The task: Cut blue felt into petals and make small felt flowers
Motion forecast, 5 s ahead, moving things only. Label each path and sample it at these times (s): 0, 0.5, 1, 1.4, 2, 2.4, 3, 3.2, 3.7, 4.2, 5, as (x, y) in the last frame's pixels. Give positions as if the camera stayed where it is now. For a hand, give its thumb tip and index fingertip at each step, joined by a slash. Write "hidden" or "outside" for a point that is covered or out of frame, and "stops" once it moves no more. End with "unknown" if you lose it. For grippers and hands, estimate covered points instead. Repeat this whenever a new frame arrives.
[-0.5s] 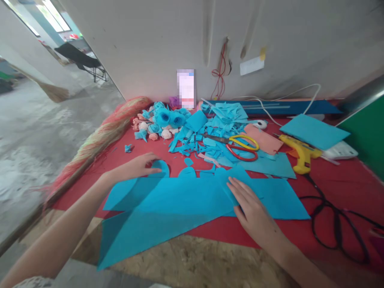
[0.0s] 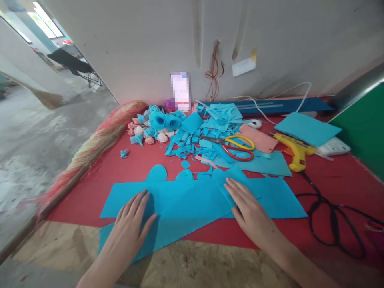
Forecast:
long blue felt strip: (171, 214) (167, 213) (167, 209) (167, 208) (165, 209) (165, 211) (173, 220) (175, 222) (175, 221) (174, 207) (174, 205)
left hand: (153, 216)/(151, 194) (209, 215)/(219, 197) (220, 219)/(227, 197) (218, 218)/(226, 199) (218, 216)/(228, 202) (217, 216)/(227, 203) (230, 197)/(230, 192) (235, 195)/(235, 190) (235, 196)/(237, 189) (234, 211)/(236, 196) (225, 202)/(234, 193)
right hand: (236, 203)/(221, 184) (223, 207)/(221, 187) (229, 211)/(225, 187) (231, 208)/(227, 187) (229, 206)/(231, 182) (232, 211)/(232, 182) (232, 211)/(233, 183) (237, 212)/(237, 185) (244, 211)/(248, 180) (247, 214)/(252, 183) (265, 215)/(259, 194)

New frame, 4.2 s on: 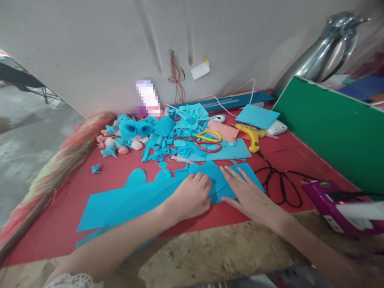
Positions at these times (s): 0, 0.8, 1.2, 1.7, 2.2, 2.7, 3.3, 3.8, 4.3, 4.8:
long blue felt strip: (153, 210) (153, 208) (146, 215) (146, 208) (150, 214) (147, 208) (148, 204) stops
left hand: (209, 198)/(210, 184) (201, 192)/(208, 183) (193, 214)/(201, 203) (204, 203)/(216, 198) (207, 203)/(214, 180) (213, 203)/(221, 184) (216, 213)/(225, 193) (216, 222)/(230, 213) (211, 190)/(228, 190) (211, 189)/(220, 175)
right hand: (220, 198)/(219, 170) (233, 194)/(228, 178) (235, 206)/(224, 194) (232, 217)/(219, 210) (232, 217)/(219, 210) (233, 216)/(220, 210) (234, 215)/(222, 212) (240, 208)/(230, 205) (240, 206)/(228, 203) (232, 214)/(219, 207)

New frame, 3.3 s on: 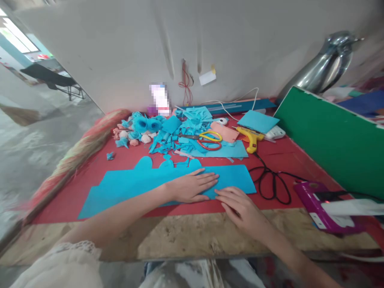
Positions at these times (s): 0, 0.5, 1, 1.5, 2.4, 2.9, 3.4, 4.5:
long blue felt strip: (150, 189) (150, 189) (150, 189) (150, 189) (150, 189) (154, 193) (176, 186) (197, 163)
left hand: (209, 200)/(220, 185) (209, 208)/(223, 202) (207, 180)/(223, 182) (207, 180)/(217, 169) (205, 186)/(221, 184) (206, 179)/(208, 182) (200, 163)/(195, 163) (171, 121)/(179, 117)
right hand: (225, 202)/(215, 199) (231, 196)/(222, 194) (232, 195)/(222, 192) (224, 202)/(213, 196) (230, 189)/(225, 189) (208, 186)/(210, 185) (222, 154)/(223, 160) (197, 113)/(190, 113)

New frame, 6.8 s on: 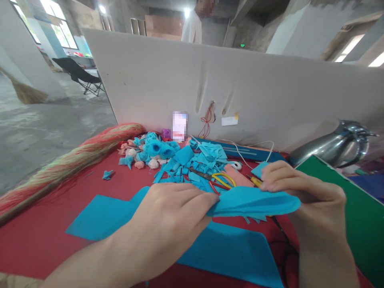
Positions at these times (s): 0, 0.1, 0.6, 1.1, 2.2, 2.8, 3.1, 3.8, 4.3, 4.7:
long blue felt strip: (234, 205) (235, 206) (235, 206) (225, 209) (199, 221) (227, 211) (227, 212) (218, 210) stops
left hand: (211, 212)/(215, 204) (212, 215)/(216, 209) (219, 213)/(226, 189) (228, 212)/(225, 213) (210, 163)/(207, 166) (220, 175)/(214, 186) (224, 183)/(214, 193) (217, 176)/(211, 181) (216, 177)/(217, 177) (216, 176)/(221, 175)
right hand: (274, 194)/(271, 193) (273, 195)/(269, 192) (267, 191)/(265, 194) (232, 210)/(232, 210) (234, 204)/(210, 191) (253, 167)/(247, 167) (247, 169)/(238, 165) (245, 178)/(233, 178) (244, 179)/(237, 179) (248, 181)/(241, 182)

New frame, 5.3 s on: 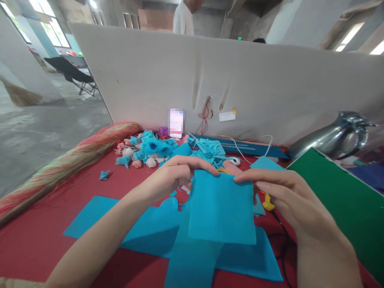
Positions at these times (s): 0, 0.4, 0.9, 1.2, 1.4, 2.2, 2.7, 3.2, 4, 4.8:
long blue felt strip: (213, 220) (202, 202) (203, 206) (206, 209) (206, 209) (213, 201) (216, 202) (213, 216) (218, 191) (240, 209)
left hand: (195, 178)/(216, 174) (206, 159)/(208, 166) (217, 177)/(189, 182) (217, 175)/(188, 182) (215, 171)/(186, 181) (214, 186)/(206, 188) (212, 182)/(215, 167) (216, 192)/(228, 182) (216, 186)/(225, 164) (209, 194)/(211, 208)
right hand: (252, 181)/(235, 180) (259, 173)/(244, 170) (251, 177)/(238, 186) (244, 183)/(232, 195) (241, 180)/(228, 190) (256, 167)/(249, 178) (255, 167)/(246, 183) (239, 181)/(231, 200) (256, 161)/(252, 164) (260, 172)/(253, 172)

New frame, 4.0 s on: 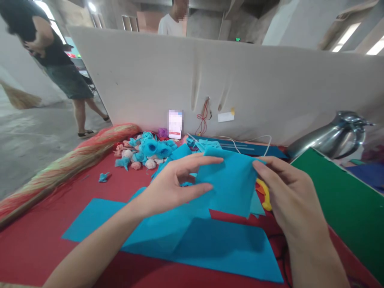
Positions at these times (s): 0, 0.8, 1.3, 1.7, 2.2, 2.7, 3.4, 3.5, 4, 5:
long blue felt strip: (216, 192) (238, 210) (233, 188) (222, 182) (226, 179) (224, 178) (226, 178) (224, 186) (220, 204) (205, 198)
left hand: (214, 187)/(223, 165) (207, 196)/(209, 210) (233, 199)/(232, 204) (216, 176)/(220, 177) (211, 175)/(216, 174) (211, 172)/(214, 177) (205, 170)/(212, 175) (204, 172)/(214, 173) (192, 178)/(214, 178) (204, 179)/(210, 186)
right hand: (253, 162)/(250, 165) (258, 173)/(251, 173) (259, 155)/(256, 160) (230, 177)/(224, 170) (237, 173)/(228, 164) (235, 173)/(229, 159) (243, 176)/(239, 175) (245, 179)/(239, 174) (250, 180)/(239, 182) (260, 180)/(258, 198)

